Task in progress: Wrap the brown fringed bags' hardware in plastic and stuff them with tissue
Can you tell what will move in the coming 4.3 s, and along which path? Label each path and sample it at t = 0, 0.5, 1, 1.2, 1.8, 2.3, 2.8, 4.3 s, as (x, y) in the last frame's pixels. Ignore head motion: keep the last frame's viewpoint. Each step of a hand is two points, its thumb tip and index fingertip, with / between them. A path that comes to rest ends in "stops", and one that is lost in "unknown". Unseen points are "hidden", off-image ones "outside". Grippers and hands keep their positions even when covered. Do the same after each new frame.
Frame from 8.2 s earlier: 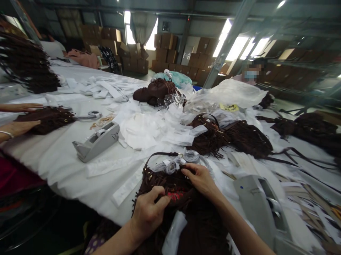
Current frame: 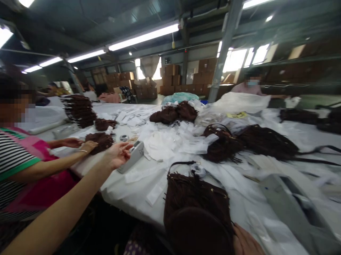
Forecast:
large brown fringed bag: hidden (193, 221) (196, 210) (196, 222) (197, 223) (204, 230) (191, 221) (198, 223)

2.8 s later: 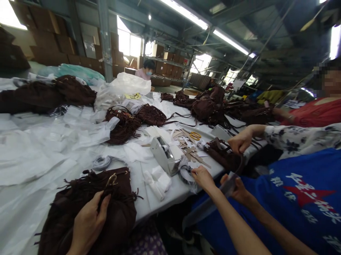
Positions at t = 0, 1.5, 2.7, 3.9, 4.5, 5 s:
large brown fringed bag: (91, 216) (96, 212) (93, 213) (90, 213) (89, 221) (88, 229)
translucent plastic sleeve: hidden hidden (135, 149) (129, 158) (113, 168) (109, 179)
left hand: (107, 197)/(108, 193) (106, 195)/(108, 192) (102, 191)/(104, 192) (100, 191)/(103, 193) (88, 181)/(92, 184) (102, 179)/(101, 189)
right hand: (193, 172)/(192, 173) (181, 149)/(181, 153) (141, 148)/(142, 148) (130, 161)/(135, 162) (111, 176)/(114, 177) (109, 180)/(111, 190)

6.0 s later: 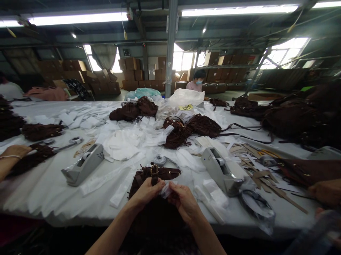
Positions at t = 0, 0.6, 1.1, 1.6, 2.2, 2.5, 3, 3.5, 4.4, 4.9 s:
large brown fringed bag: (156, 209) (155, 209) (155, 208) (156, 208) (157, 209) (157, 208) (157, 209) (156, 202) (156, 193) (153, 185)
translucent plastic sleeve: (168, 188) (168, 184) (168, 183) (167, 184) (172, 178) (173, 179) (170, 180) (165, 171) (164, 157) (159, 145)
left hand: (166, 179)/(158, 189) (163, 184)/(164, 186) (164, 183)/(162, 186) (165, 184)/(159, 190) (158, 181)/(159, 182) (160, 182)/(155, 187) (162, 181)/(161, 188) (151, 179)/(155, 183) (160, 166)/(160, 150) (151, 155)/(151, 161)
right hand: (169, 181)/(168, 189) (172, 178)/(168, 185) (169, 180)/(165, 191) (167, 183)/(164, 195) (175, 178)/(172, 182) (176, 179)/(172, 184) (172, 180)/(166, 184) (168, 171)/(162, 180) (160, 160)/(156, 158) (153, 149)/(152, 158)

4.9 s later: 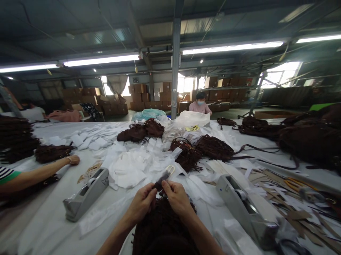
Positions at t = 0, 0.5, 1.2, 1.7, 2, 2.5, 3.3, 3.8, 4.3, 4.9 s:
translucent plastic sleeve: (167, 175) (156, 183) (155, 184) (154, 186) (158, 177) (149, 184) (149, 189) (147, 193) (148, 194) (153, 200)
left hand: (159, 188)/(159, 194) (152, 183)/(151, 182) (154, 187)/(151, 180) (152, 185)/(149, 186) (150, 189)/(151, 193) (149, 187)/(151, 194) (144, 204)/(145, 197) (143, 207)/(145, 196) (142, 209)/(141, 196) (144, 210)/(149, 207)
right hand: (161, 180)/(160, 191) (156, 185)/(155, 194) (158, 186)/(154, 187) (155, 184)/(152, 193) (155, 175)/(156, 182) (147, 184)/(146, 188) (146, 191)/(148, 201) (143, 204)/(142, 211) (142, 209)/(143, 214) (155, 181)/(155, 183)

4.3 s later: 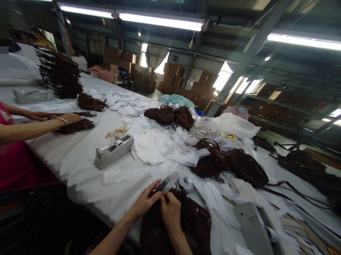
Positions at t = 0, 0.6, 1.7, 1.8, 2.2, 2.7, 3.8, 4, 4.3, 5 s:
large brown fringed bag: (175, 228) (174, 228) outside outside outside outside outside outside (183, 254) (176, 243)
translucent plastic sleeve: (168, 183) (174, 191) (190, 209) (190, 203) (207, 217) (209, 222) (194, 198) (205, 191) (197, 195) (180, 189)
left hand: (160, 193)/(160, 180) (162, 196)/(166, 194) (161, 191)/(162, 182) (179, 196)/(178, 184) (202, 220)/(195, 224) (202, 218)/(189, 224) (187, 192)/(184, 197) (201, 194)/(193, 202) (200, 201)/(191, 204) (176, 186)/(173, 190)
right hand: (160, 193)/(159, 198) (183, 176)/(180, 176) (220, 202)/(216, 211) (216, 202)/(211, 210) (222, 225)/(218, 211) (232, 226)/(216, 228) (216, 195)/(211, 199) (211, 196)/(216, 185) (204, 201)/(197, 194) (181, 190)/(183, 186)

